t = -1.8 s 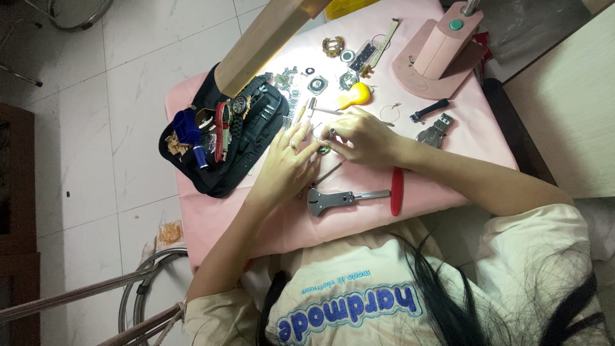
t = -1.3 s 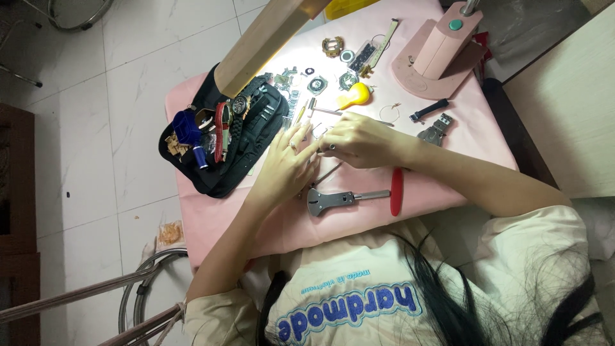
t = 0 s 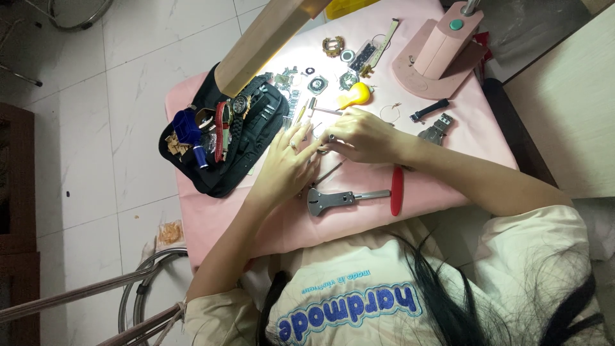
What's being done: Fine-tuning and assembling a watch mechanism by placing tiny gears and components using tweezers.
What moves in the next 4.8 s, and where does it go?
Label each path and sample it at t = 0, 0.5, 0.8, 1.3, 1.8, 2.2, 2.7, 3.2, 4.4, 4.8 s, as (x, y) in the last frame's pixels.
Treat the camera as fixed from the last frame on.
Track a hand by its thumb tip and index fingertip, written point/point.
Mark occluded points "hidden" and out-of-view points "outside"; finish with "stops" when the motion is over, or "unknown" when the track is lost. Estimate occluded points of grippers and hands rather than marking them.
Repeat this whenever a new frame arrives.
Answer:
right hand: (321, 149)/(331, 142) (323, 140)/(337, 138) (323, 139)/(335, 137) (324, 139)/(337, 137) (322, 137)/(334, 136) (317, 140)/(321, 132) (315, 145)/(317, 129) (317, 145)/(317, 131) (323, 141)/(332, 134) (323, 140)/(326, 130)

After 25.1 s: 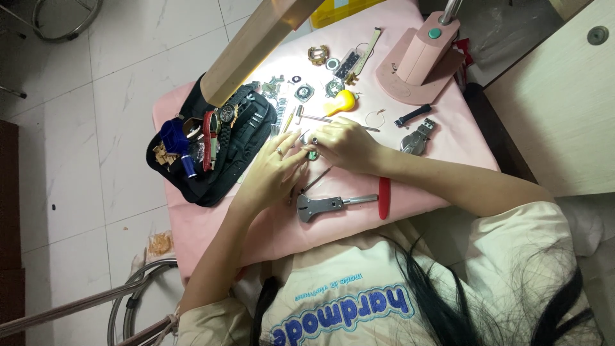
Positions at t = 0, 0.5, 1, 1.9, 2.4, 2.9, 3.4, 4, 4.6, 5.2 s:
small metal precision screwdriver: (314, 143) (317, 131) (314, 133) (314, 135) (314, 135) (314, 136) (314, 135) (313, 135) (316, 144) (315, 144)
right hand: (311, 145)/(315, 141) (311, 127)/(314, 126) (312, 129)/(314, 127) (311, 128)/(312, 127) (309, 131)/(308, 128) (311, 130)/(310, 129) (311, 130)/(311, 130) (309, 131)/(310, 129) (307, 149)/(312, 147) (306, 150)/(314, 148)

